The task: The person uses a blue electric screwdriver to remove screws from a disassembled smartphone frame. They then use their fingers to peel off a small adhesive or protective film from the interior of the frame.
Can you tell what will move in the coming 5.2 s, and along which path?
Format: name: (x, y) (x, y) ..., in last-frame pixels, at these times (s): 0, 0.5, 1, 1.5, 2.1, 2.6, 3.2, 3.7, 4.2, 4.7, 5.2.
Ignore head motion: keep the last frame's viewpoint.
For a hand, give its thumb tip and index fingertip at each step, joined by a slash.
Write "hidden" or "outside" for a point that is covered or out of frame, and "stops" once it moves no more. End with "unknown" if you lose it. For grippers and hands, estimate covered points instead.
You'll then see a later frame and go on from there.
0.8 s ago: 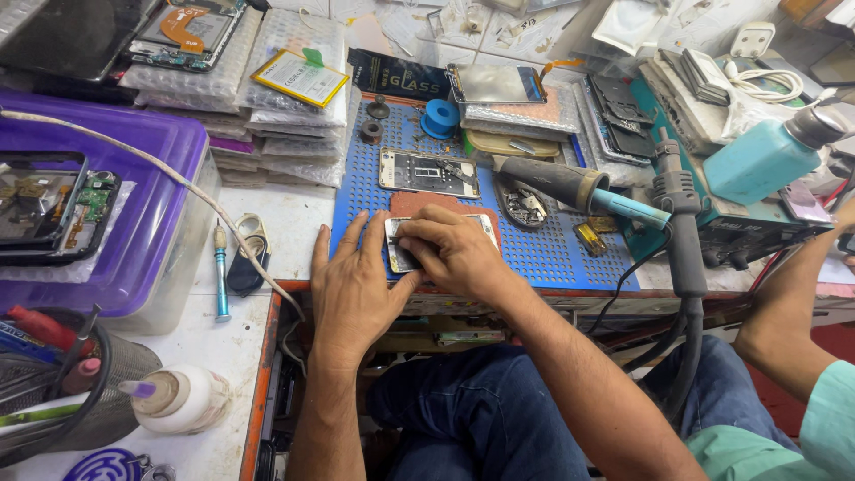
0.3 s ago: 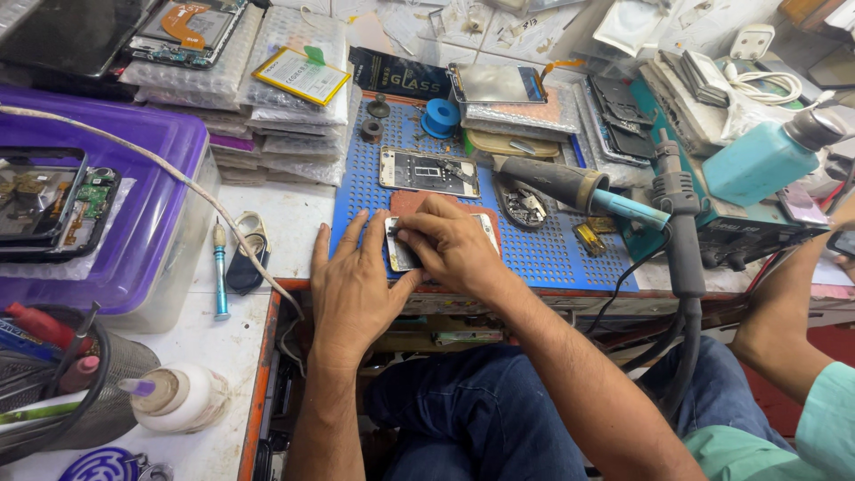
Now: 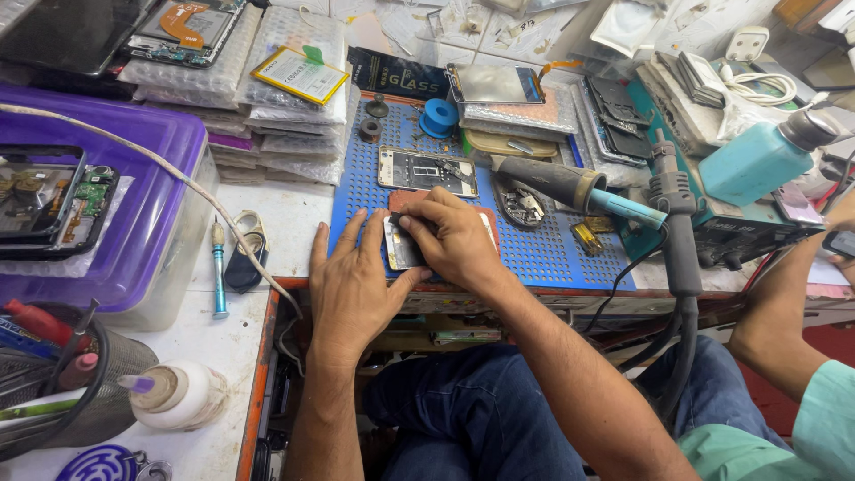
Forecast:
small black adhesive wad: (399, 220) (399, 226) (403, 240) (405, 239) (402, 227) (402, 231) (405, 252) (405, 243) (407, 255) (443, 265) (424, 237)
left hand: (427, 276)/(376, 215) (424, 276)/(377, 215) (422, 277)/(379, 216) (425, 275)/(380, 215) (422, 278)/(380, 216) (422, 278)/(380, 216) (419, 277)/(377, 216) (418, 277)/(378, 217) (416, 278)/(380, 216) (423, 287)/(390, 217) (405, 286)/(397, 267)
right hand: (405, 224)/(404, 216) (403, 230)/(402, 220) (405, 243)/(401, 230) (408, 239)/(404, 229) (404, 232)/(400, 221) (405, 235)/(403, 224) (407, 253)/(401, 241) (408, 248)/(404, 236) (409, 259)/(402, 246) (452, 270)/(449, 259) (430, 243)/(427, 236)

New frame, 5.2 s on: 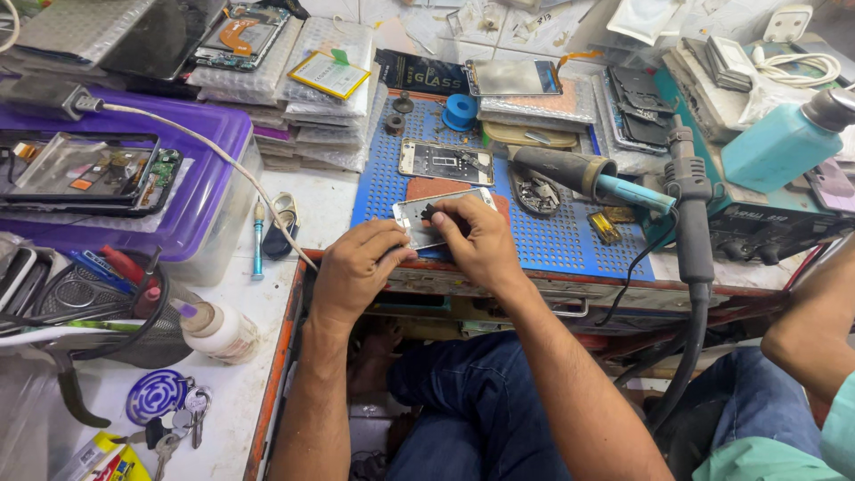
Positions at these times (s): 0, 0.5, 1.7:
small black adhesive wad: (430, 212) (426, 213) (428, 292)
left hand: (412, 255)/(404, 237) (410, 259)/(394, 234) (407, 337)/(381, 311)
right hand: (435, 217)/(433, 211) (434, 218)/(432, 212) (437, 301)/(430, 290)

